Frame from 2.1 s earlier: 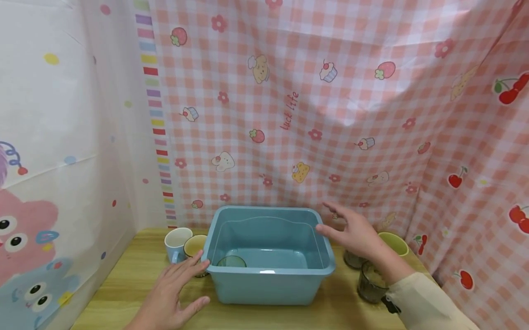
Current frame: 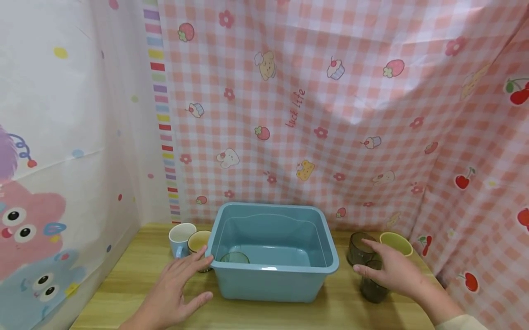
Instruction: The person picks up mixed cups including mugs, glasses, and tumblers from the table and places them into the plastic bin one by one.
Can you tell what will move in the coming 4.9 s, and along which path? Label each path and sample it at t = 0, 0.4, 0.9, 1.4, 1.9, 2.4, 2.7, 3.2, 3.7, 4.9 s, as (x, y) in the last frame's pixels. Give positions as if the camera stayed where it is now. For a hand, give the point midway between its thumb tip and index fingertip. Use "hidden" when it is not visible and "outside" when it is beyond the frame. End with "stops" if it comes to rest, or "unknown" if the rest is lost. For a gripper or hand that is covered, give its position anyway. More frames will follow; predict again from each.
dark smoky glass tumbler: (374, 287) (374, 287) (374, 287) (374, 287) (374, 287) (373, 281) (373, 281) (374, 280) (373, 281) (377, 267)
right hand: (352, 250) (351, 254) (350, 263) (350, 267) (357, 264) (361, 263) (363, 263) (365, 264) (365, 263) (370, 249)

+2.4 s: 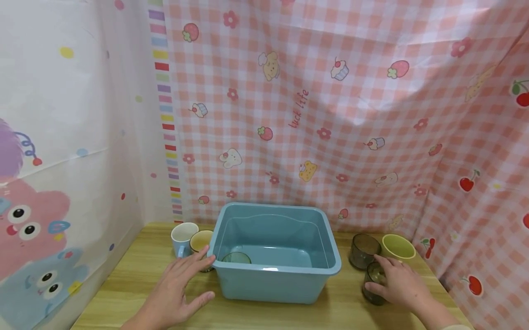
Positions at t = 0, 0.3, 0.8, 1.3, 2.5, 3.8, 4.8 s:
dark smoky glass tumbler: (376, 283) (376, 283) (377, 282) (376, 282) (380, 269) (390, 257) (389, 247)
right hand: (363, 265) (365, 265) (367, 266) (367, 265) (373, 251) (382, 239) (383, 230)

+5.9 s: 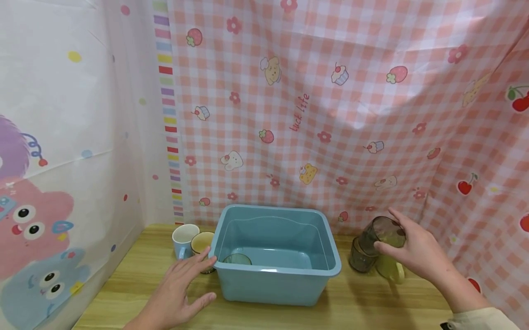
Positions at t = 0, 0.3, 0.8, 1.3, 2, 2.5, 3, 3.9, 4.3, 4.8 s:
dark smoky glass tumbler: (381, 237) (378, 235) (373, 231) (367, 229) (357, 224) (352, 223) (346, 222) (333, 223) (326, 225) (320, 228)
right hand: (374, 222) (372, 220) (366, 217) (361, 215) (352, 212) (348, 211) (342, 209) (330, 211) (323, 214) (316, 216)

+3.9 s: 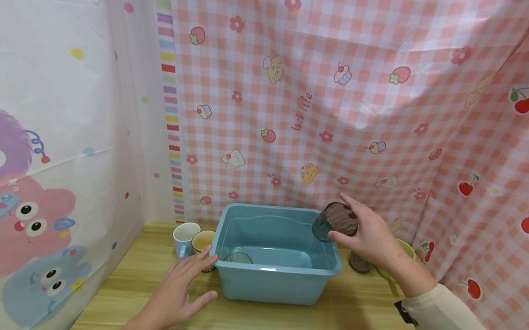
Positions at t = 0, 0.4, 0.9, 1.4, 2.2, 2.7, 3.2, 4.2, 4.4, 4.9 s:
dark smoky glass tumbler: (334, 223) (327, 225) (321, 227) (317, 231) (311, 235) (307, 239) (302, 242) (289, 248) (285, 249) (280, 250)
right hand: (331, 211) (324, 214) (318, 215) (313, 218) (306, 222) (302, 224) (297, 227) (283, 233) (280, 235) (275, 236)

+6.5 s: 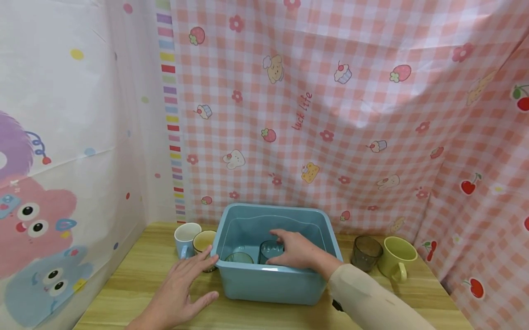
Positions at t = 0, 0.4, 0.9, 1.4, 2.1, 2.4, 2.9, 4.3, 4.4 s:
right hand: (266, 242) (266, 244) (267, 249) (267, 253) (268, 256) (267, 256) (266, 256) (297, 224) (299, 224)

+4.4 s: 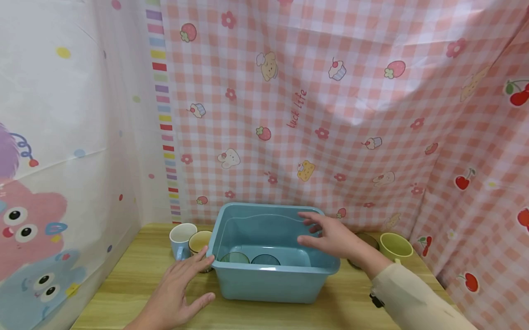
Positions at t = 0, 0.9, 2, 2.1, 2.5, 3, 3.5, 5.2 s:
right hand: (295, 223) (326, 215) (374, 219) (377, 220) (388, 227) (393, 237) (396, 241) unknown

